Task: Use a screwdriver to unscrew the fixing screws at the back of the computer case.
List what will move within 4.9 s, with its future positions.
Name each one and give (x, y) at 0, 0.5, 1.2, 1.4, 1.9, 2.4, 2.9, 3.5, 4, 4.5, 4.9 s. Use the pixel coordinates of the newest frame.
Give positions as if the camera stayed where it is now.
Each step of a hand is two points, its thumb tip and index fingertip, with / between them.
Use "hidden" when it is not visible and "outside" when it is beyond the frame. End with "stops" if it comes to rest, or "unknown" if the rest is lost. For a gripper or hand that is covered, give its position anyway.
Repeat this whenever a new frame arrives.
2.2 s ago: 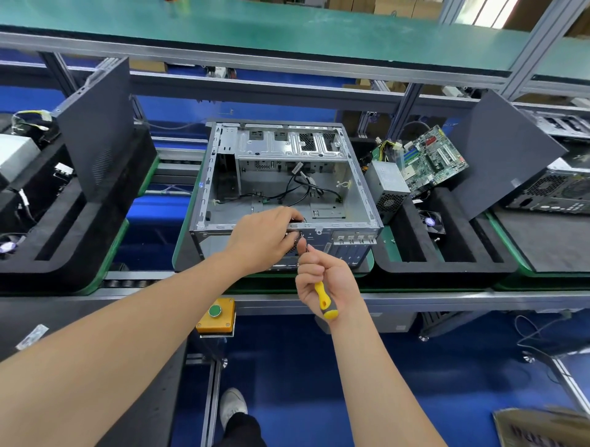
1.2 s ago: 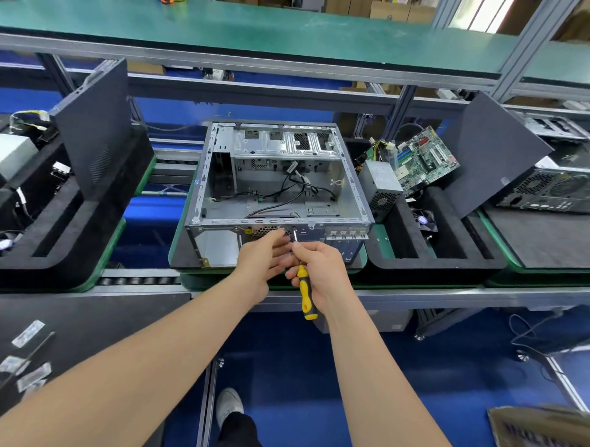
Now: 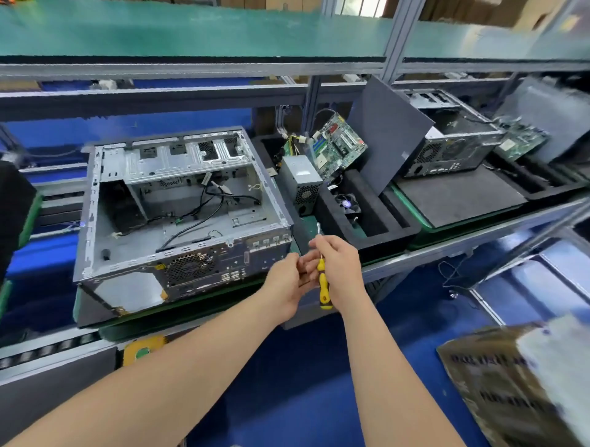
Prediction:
yellow and grey screwdriver: (323, 272) (356, 250) (333, 200) (300, 189) (191, 255) (194, 305) (190, 312) (190, 310) (183, 312) (171, 316) (187, 336)
left hand: (298, 258)/(314, 263) (330, 230)/(328, 231) (314, 186)/(321, 181) (275, 176)/(285, 172) (153, 258)/(151, 259) (154, 269)/(156, 260) (155, 270)/(151, 262) (154, 266)/(162, 247) stops
right hand: (317, 239)/(309, 246) (346, 214)/(339, 218) (326, 186)/(317, 185) (292, 170)/(278, 172) (178, 243)/(169, 249) (182, 293)/(175, 304) (179, 300)/(169, 310) (179, 297)/(169, 309) (169, 295)/(150, 299) (166, 291)/(159, 301) (172, 292)/(160, 308)

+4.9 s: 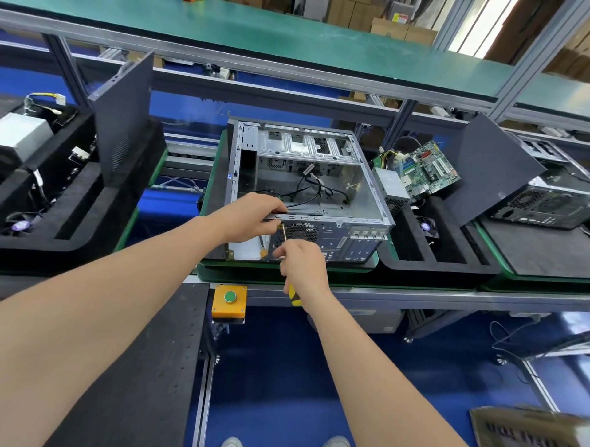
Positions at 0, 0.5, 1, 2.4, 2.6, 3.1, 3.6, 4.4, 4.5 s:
yellow and grey screwdriver: (291, 288) (295, 263) (286, 249) (286, 269) (289, 270) (293, 265) (296, 267) (310, 258) (313, 262)
right hand: (289, 248)/(277, 258) (282, 243)/(274, 245) (288, 243)/(280, 253) (279, 249)/(271, 250) (278, 250)/(279, 251) (284, 242)/(269, 243) (290, 245)/(277, 246) (292, 241)/(284, 240) (292, 241)/(286, 238)

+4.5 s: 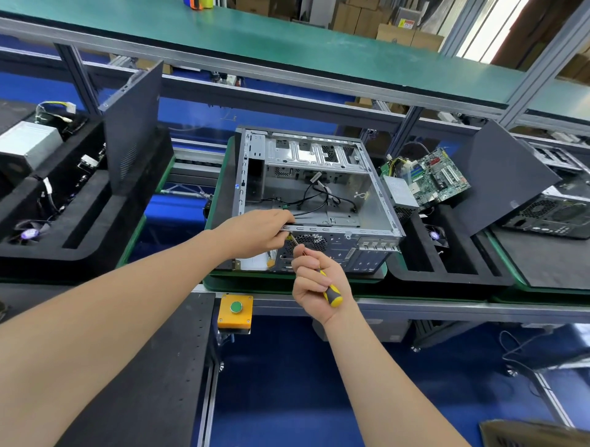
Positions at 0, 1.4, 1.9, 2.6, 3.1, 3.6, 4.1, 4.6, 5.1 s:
yellow and grey screwdriver: (322, 276) (305, 275) (292, 242) (310, 277) (294, 243) (313, 271) (294, 243) (310, 274) (302, 277)
right hand: (300, 253)/(294, 251) (295, 252)/(282, 255) (294, 256)/(295, 255) (295, 250)/(288, 252) (299, 254)/(300, 257) (296, 250)/(293, 251) (298, 255)/(300, 255) (295, 249)/(287, 256) (299, 253)/(295, 264)

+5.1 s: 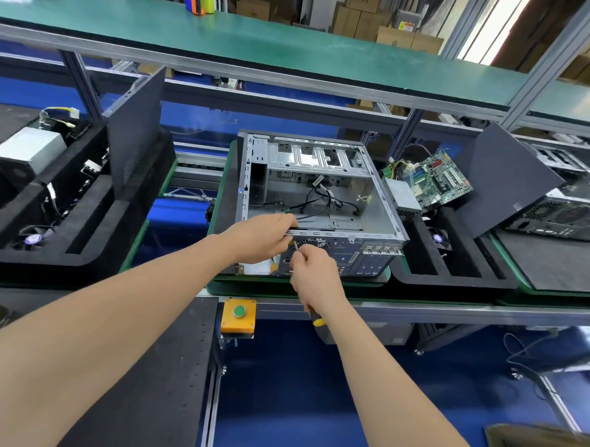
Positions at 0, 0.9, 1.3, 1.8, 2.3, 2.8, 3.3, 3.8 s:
yellow and grey screwdriver: (306, 281) (311, 279) (297, 248) (310, 277) (307, 281) (305, 284) (299, 286) hidden
left hand: (292, 234)/(294, 227) (289, 237)/(302, 217) (289, 234)/(304, 224) (290, 234)/(302, 224) (290, 233)/(303, 225) (289, 234)/(301, 225) (275, 241)/(301, 226) (277, 242)/(301, 227)
right hand: (302, 258)/(299, 269) (297, 254)/(290, 255) (302, 258)/(302, 264) (298, 254)/(283, 255) (302, 256)/(298, 265) (299, 259)/(284, 264) (288, 240)/(279, 240) (297, 244)/(292, 260)

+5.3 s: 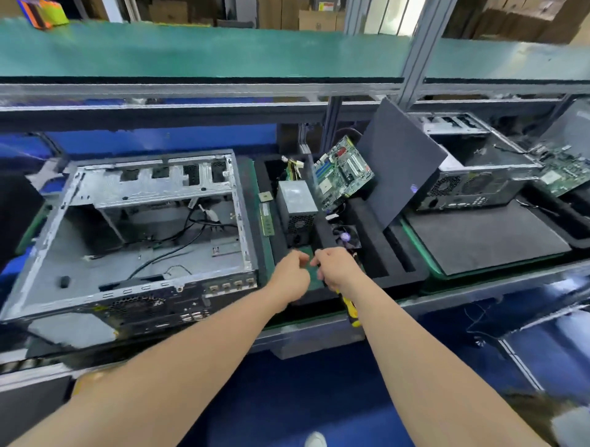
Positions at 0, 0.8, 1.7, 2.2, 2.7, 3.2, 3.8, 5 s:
yellow and grey screwdriver: (348, 303) (329, 238) (129, 319) (150, 383) (138, 390) (133, 379) (133, 377) (136, 404)
left hand: (300, 274)/(307, 257) (334, 227)/(334, 238) (90, 368)/(100, 355) (131, 324)/(115, 321) (118, 324)/(123, 312) (118, 324)/(122, 312) (120, 324)/(112, 319) (119, 323)/(121, 314)
right hand: (321, 257)/(314, 268) (324, 199)/(313, 204) (108, 292)/(112, 319) (137, 354)/(132, 376) (127, 347)/(114, 371) (122, 351)/(101, 372) (122, 352)/(99, 368) (126, 352)/(117, 368)

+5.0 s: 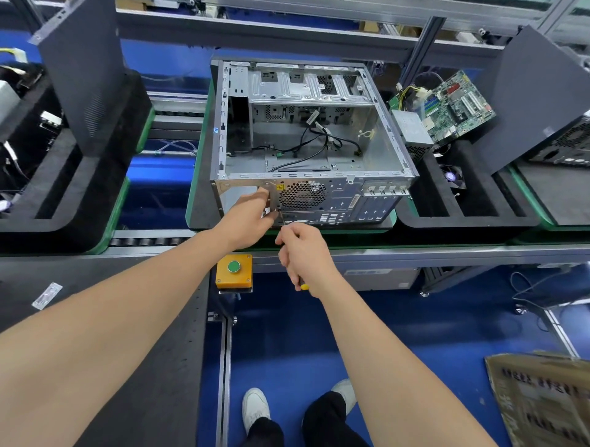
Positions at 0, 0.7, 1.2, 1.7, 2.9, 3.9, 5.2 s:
yellow and grey screwdriver: (299, 275) (295, 250) (296, 269) (293, 253) (291, 260) (286, 227) (284, 225)

